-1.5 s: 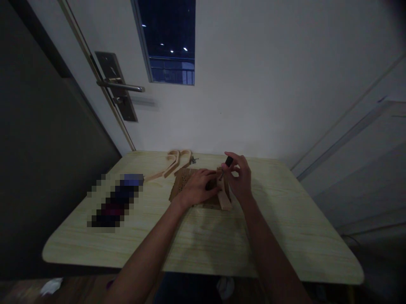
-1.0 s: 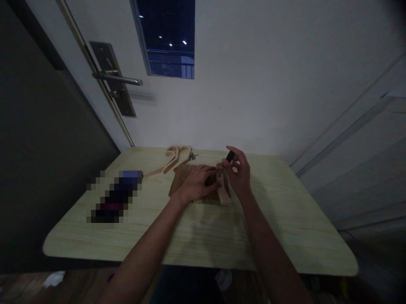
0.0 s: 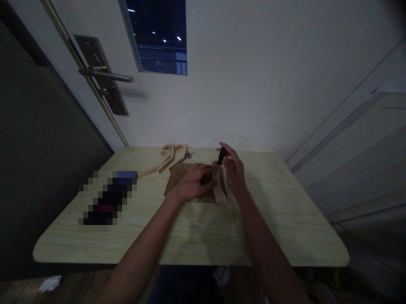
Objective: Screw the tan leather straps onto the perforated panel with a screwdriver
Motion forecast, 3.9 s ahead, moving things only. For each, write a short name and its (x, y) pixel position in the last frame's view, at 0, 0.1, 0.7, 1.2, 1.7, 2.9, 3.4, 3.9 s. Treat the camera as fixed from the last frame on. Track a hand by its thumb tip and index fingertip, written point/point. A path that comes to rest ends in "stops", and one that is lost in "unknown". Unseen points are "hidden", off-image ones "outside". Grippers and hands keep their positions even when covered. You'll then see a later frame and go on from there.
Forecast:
right hand: (225, 157)/(220, 144) (224, 157)/(220, 144) (226, 158)/(221, 144) (218, 159)/(223, 148) (224, 156)/(221, 145) (213, 158)/(214, 157) (224, 155)/(215, 147) (223, 155)/(218, 146)

